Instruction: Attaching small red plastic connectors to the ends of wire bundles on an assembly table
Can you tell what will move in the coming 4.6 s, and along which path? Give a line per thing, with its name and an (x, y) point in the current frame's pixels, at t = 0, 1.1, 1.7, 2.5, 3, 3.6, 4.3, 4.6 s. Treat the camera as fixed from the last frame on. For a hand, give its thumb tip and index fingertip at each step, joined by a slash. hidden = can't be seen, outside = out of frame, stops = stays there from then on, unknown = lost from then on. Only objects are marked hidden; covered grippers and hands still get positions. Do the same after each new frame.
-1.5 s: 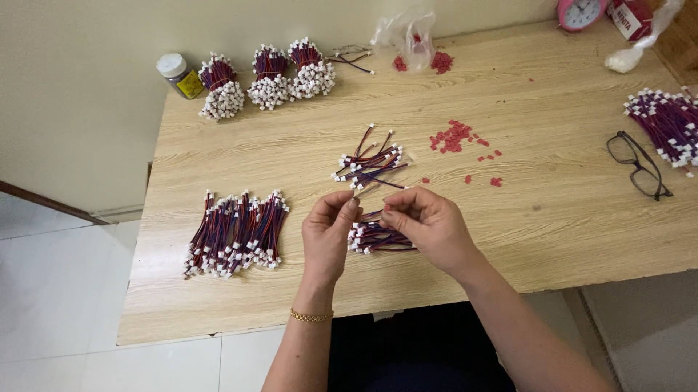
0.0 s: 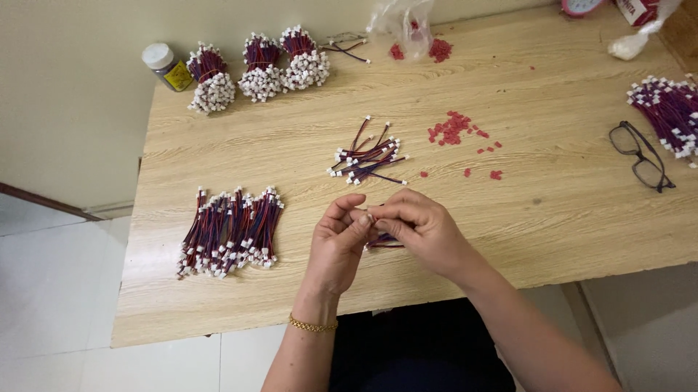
red and blue wire with white plugs: hidden hidden (361, 157) (395, 181) (401, 188) (398, 200) (379, 214) (380, 215)
left hand: (367, 218)/(363, 199) (338, 177)/(341, 168) (339, 177)/(337, 170) (364, 198)/(364, 191) (371, 209)/(370, 200) (370, 209)/(369, 200) (370, 214)/(363, 200) (372, 216)/(367, 200)
right hand: (376, 222)/(369, 212) (411, 197)/(405, 187) (485, 159)/(484, 154) (411, 179)/(407, 181) (392, 208)/(387, 195) (386, 214)/(382, 201) (379, 217)/(375, 209) (377, 218)/(373, 208)

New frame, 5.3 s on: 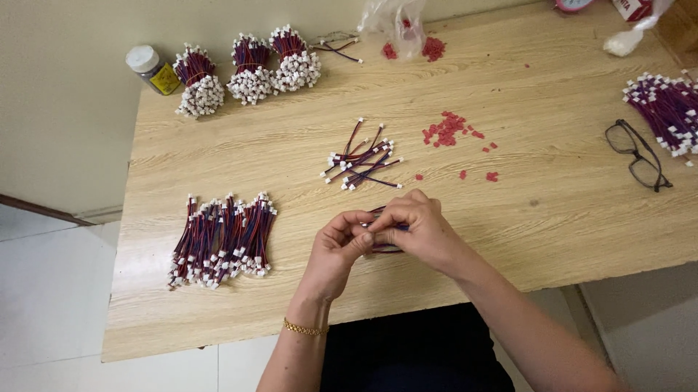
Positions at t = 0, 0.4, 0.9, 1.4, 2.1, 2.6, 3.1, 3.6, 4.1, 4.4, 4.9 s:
red and blue wire with white plugs: (380, 226) (379, 210) hidden hidden hidden hidden hidden hidden hidden hidden hidden
red and blue wire with white plugs: hidden hidden (367, 163) (360, 172) (375, 194) stops
left hand: (374, 236)/(370, 219) (344, 181)/(344, 173) (351, 185)/(349, 181) (331, 192)/(337, 183) (337, 213)/(346, 205) (346, 218)/(354, 209) (349, 219)/(356, 210) (350, 218)/(357, 211) (347, 218)/(352, 209) (348, 220)/(354, 212) (350, 222)/(355, 214)
right hand: (369, 238)/(371, 232) (375, 209)/(372, 204) (485, 174)/(485, 167) (471, 172)/(473, 171) (465, 167)/(466, 167) (465, 181)/(463, 177) (457, 182)/(460, 182) (466, 172)/(465, 165) (416, 180)/(419, 178) (452, 164)/(458, 166) (437, 164)/(444, 159)

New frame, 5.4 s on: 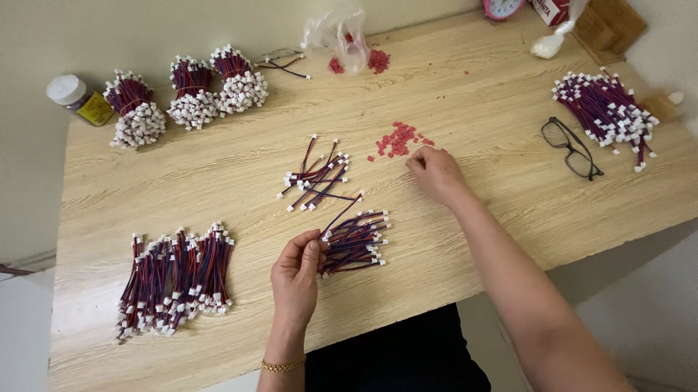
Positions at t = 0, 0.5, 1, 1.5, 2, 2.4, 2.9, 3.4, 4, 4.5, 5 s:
red and blue wire with white plugs: (340, 215) (343, 215) (353, 215) (345, 216) (340, 220) (342, 218) (345, 212) (321, 248) (328, 255) (338, 249) hidden
left hand: (315, 244)/(320, 235) (317, 244)/(322, 235) (325, 244)/(330, 236) (324, 245)/(325, 232) (314, 243)/(318, 231) (311, 242)/(312, 228) (310, 239)/(315, 236) (312, 248)/(306, 234) (316, 259)/(307, 242) (323, 258)/(319, 241) (308, 213)/(305, 207)
right hand: (410, 162)/(412, 168) (412, 164)/(412, 159) (445, 187)/(453, 180) (424, 183)/(424, 176) (412, 175)/(420, 176) (348, 228)/(337, 216) (320, 248)/(316, 241) (320, 256)/(315, 252) (325, 263)/(316, 261) (325, 263)/(325, 256) (415, 206)/(413, 196)

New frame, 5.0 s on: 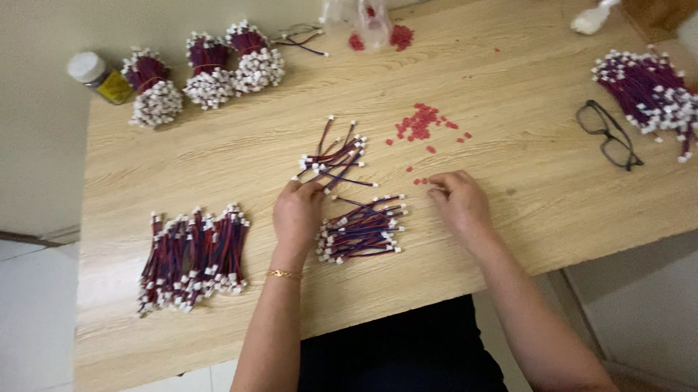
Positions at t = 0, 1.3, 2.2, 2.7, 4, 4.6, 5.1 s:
red and blue wire with white plugs: (340, 174) (372, 207) (347, 231) (366, 253) hidden hidden hidden
red and blue wire with white plugs: hidden hidden hidden hidden (339, 166) (330, 159) (366, 204)
left hand: (322, 195)/(320, 189) (335, 229)/(327, 214) (335, 235)/(326, 220) (355, 264)/(347, 239) (361, 200)/(344, 191) (312, 183)/(309, 178) (332, 225)/(326, 208)
right hand: (433, 191)/(432, 180) (349, 233)/(342, 226) (340, 242)/(334, 235) (350, 268)/(348, 262) (413, 185)/(417, 179) (395, 191)/(398, 184) (339, 229)/(336, 223)

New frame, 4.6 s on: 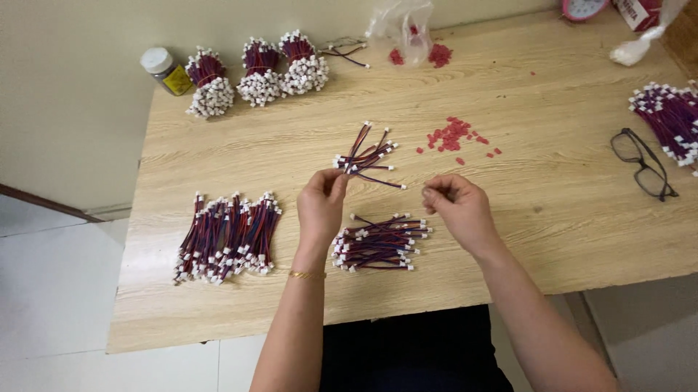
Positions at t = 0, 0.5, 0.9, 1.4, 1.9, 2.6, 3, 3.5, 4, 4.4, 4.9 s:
red and blue wire with white plugs: (365, 158) (397, 198) (378, 223) (388, 239) (375, 225) hidden hidden hidden hidden hidden hidden
red and blue wire with white plugs: hidden hidden hidden hidden hidden (352, 168) (366, 186) (405, 200) (401, 211) (382, 223) (389, 233)
left hand: (347, 178)/(344, 174) (362, 217)/(358, 201) (368, 225)/(362, 209) (372, 245)/(365, 225) (355, 216)/(352, 198) (334, 192)/(328, 183) (349, 203)/(349, 194) (358, 216)/(362, 206) (370, 225)/(366, 214) (370, 226)/(365, 211) (376, 242)/(369, 213)
right hand: (423, 194)/(427, 187) (372, 215)/(370, 209) (370, 227)/(369, 221) (370, 247)/(369, 241) (363, 226)/(364, 224) (438, 178)/(438, 173) (444, 173)/(446, 172) (382, 224)/(377, 212) (371, 229)/(370, 222) (371, 228)/(369, 217) (375, 242)/(371, 235)

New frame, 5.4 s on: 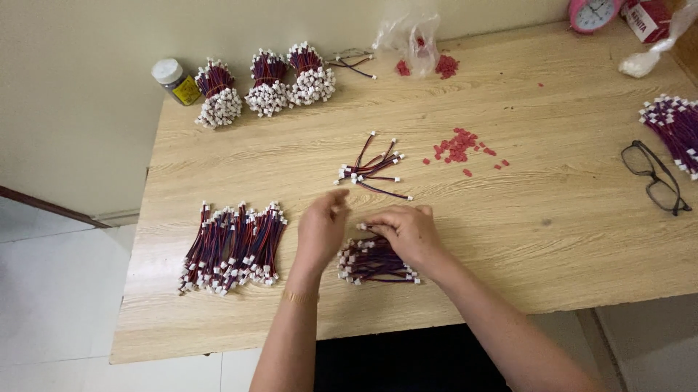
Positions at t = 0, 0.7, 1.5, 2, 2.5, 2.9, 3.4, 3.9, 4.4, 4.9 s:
red and blue wire with white plugs: (380, 228) (397, 219) stops
red and blue wire with white plugs: (384, 192) (377, 188) (386, 197) (389, 201) (398, 203) (403, 202) (404, 203) (405, 204) (404, 203) (395, 199)
pile of small red connectors: (458, 145) (458, 145) (458, 145) (458, 145) (458, 145) (458, 145) (458, 145) (458, 145) (458, 145) (469, 165)
left hand: (348, 211)/(347, 193) (355, 195)/(356, 192) (360, 218)/(362, 213) (364, 222)/(366, 213) (370, 224)/(372, 215) (375, 224)/(377, 216) (376, 225)/(376, 216) (376, 226)/(376, 217) (375, 227)/(377, 220) (368, 222)/(371, 215)
right hand: (368, 227)/(363, 222) (468, 181)/(470, 173) (466, 175)/(468, 176) (475, 161)/(475, 163) (483, 172)/(482, 168) (479, 179)/(478, 166) (484, 172)/(481, 166) (515, 159)/(511, 148) (494, 162)/(478, 152) (496, 160)/(476, 159)

